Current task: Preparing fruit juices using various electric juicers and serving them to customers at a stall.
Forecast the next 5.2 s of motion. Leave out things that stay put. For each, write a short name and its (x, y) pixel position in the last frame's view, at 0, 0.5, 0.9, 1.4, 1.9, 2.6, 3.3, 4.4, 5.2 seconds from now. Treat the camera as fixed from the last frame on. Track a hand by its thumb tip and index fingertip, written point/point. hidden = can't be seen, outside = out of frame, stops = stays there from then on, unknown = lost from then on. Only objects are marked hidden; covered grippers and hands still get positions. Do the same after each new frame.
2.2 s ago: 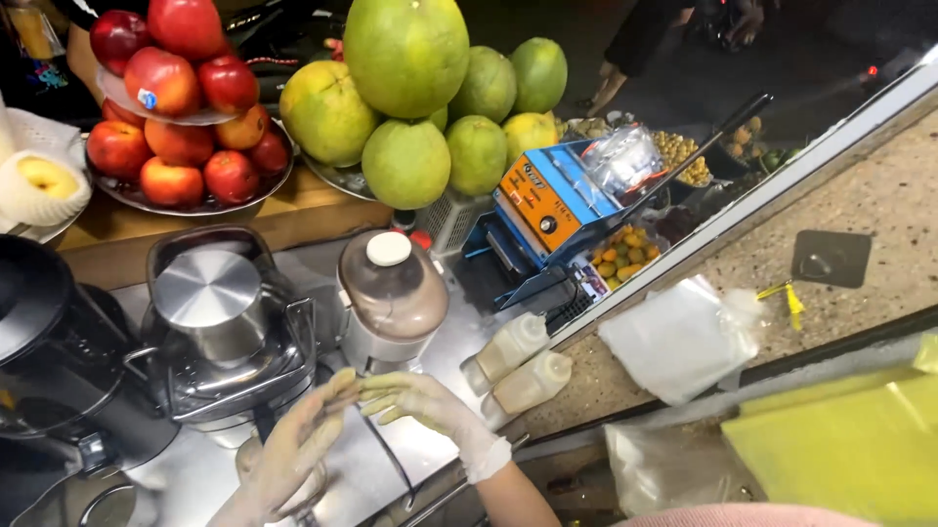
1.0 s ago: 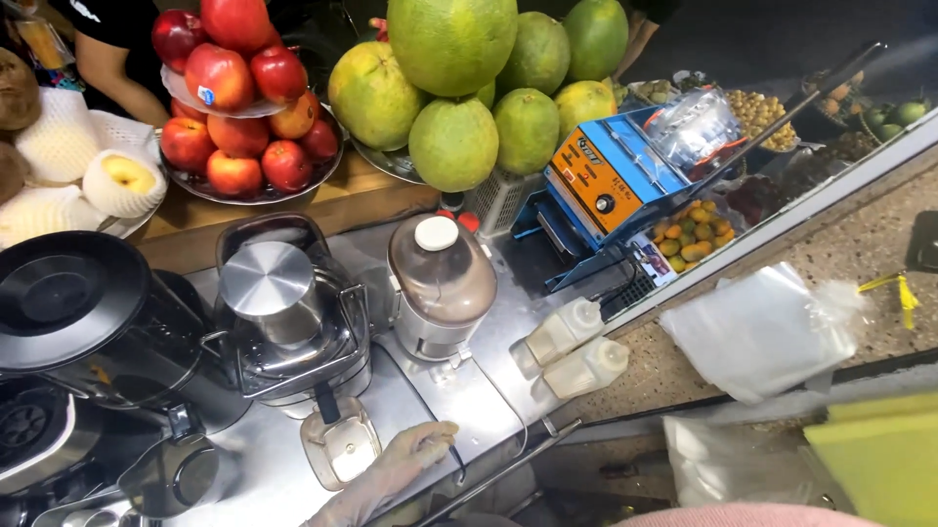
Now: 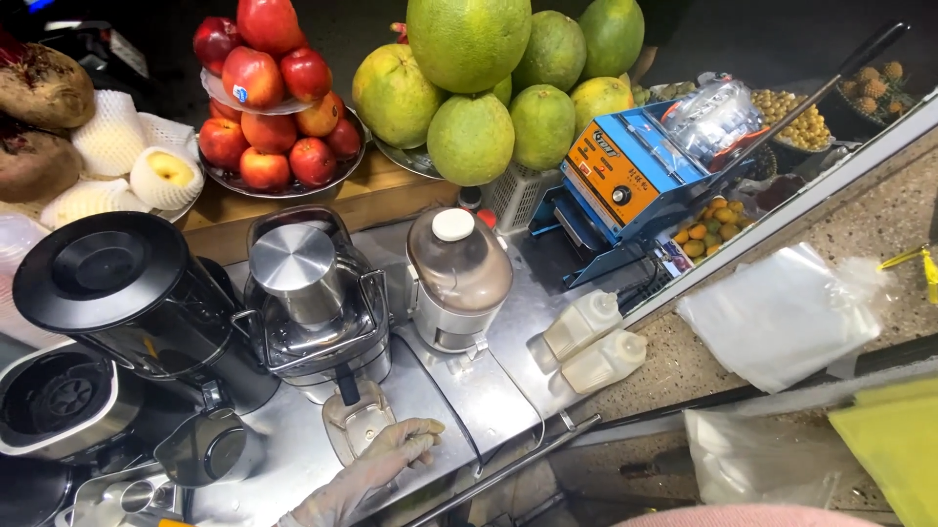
folded stack of banknotes: hidden hidden (464, 476) (420, 441) (394, 414) (386, 246) (378, 173) (335, 171) (357, 161)
left hand: (428, 439)/(438, 428) (427, 437)/(437, 423) (444, 443)/(456, 417) (404, 405)/(443, 394) (381, 367)/(402, 353) (368, 210)/(368, 186) (344, 119)/(382, 134) (306, 106)/(348, 122) (351, 138)/(374, 148)
right hand: (451, 526)/(446, 522) (436, 509)/(432, 508) (493, 474)/(490, 467) (447, 451)/(450, 421) (406, 399)/(403, 393) (437, 366)/(416, 381) (537, 109)/(565, 87) (353, 145)/(354, 117) (378, 107)/(380, 99)

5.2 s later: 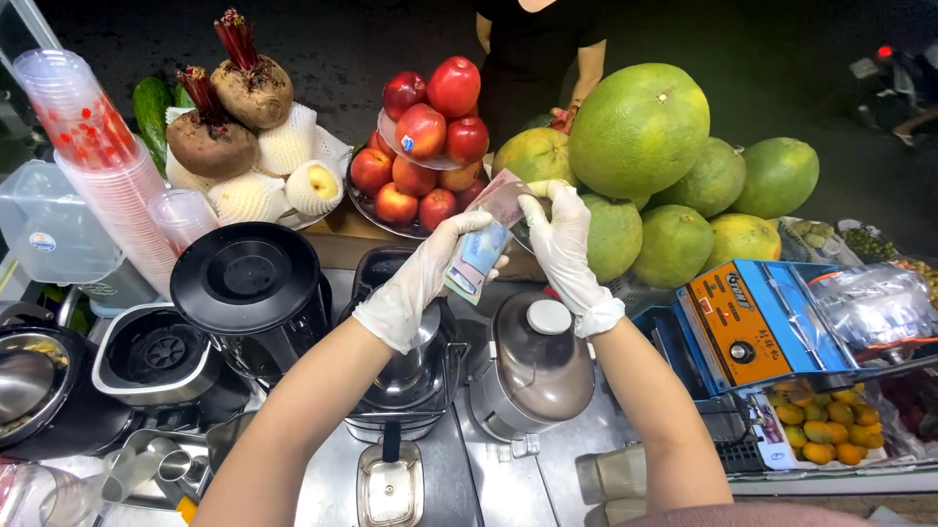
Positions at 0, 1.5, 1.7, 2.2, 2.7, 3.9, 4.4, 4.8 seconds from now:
folded stack of banknotes: (482, 242) (470, 252) (467, 251) (467, 242) (466, 239) (464, 257) (470, 249) (467, 245)
left hand: (484, 219)/(501, 231) (468, 210)/(484, 222) (466, 205)/(482, 222) (461, 200)/(480, 216) (457, 191)/(476, 207) (459, 195)/(474, 222) (469, 216)/(483, 227) (463, 202)/(480, 220)
right hand: (522, 200)/(528, 193) (561, 250)/(576, 214) (522, 258)/(547, 217) (501, 272)/(500, 240) (523, 276)/(527, 257) (477, 239)/(473, 227) (534, 208)/(535, 188) (549, 213)/(566, 196)

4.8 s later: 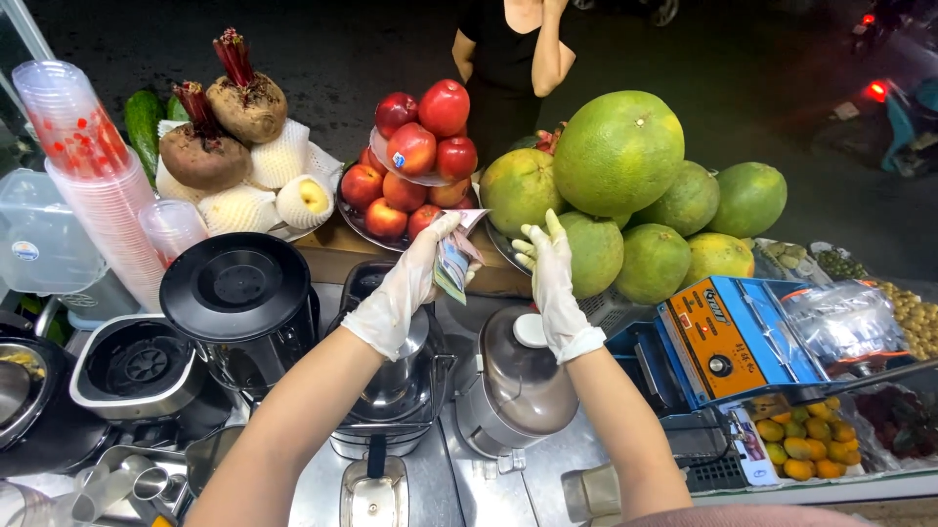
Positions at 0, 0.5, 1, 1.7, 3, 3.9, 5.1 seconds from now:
folded stack of banknotes: (456, 258) (457, 256) (456, 257) (457, 256) (463, 237) (458, 242) (444, 241)
left hand: (453, 215)/(469, 233) (449, 211)/(470, 231) (444, 210)/(465, 227) (447, 210)/(466, 226) (465, 211)/(469, 203) (454, 218)/(465, 230) (443, 211)/(458, 223)
right hand: (536, 229)/(551, 212) (512, 268)/(512, 255) (525, 289)/(521, 277) (492, 257)/(494, 236) (452, 297)/(453, 283) (438, 301)/(440, 288) (430, 302)/(430, 290)

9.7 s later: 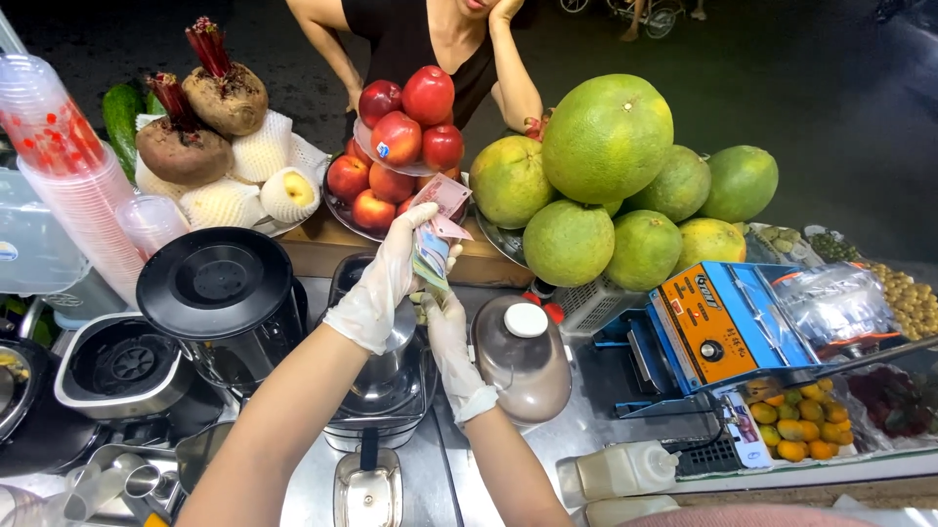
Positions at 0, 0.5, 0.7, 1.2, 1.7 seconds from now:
right hand: (426, 296)/(423, 281) (426, 298)/(423, 287) (423, 296)/(431, 279) (484, 253)/(491, 215) (466, 263)/(468, 236)

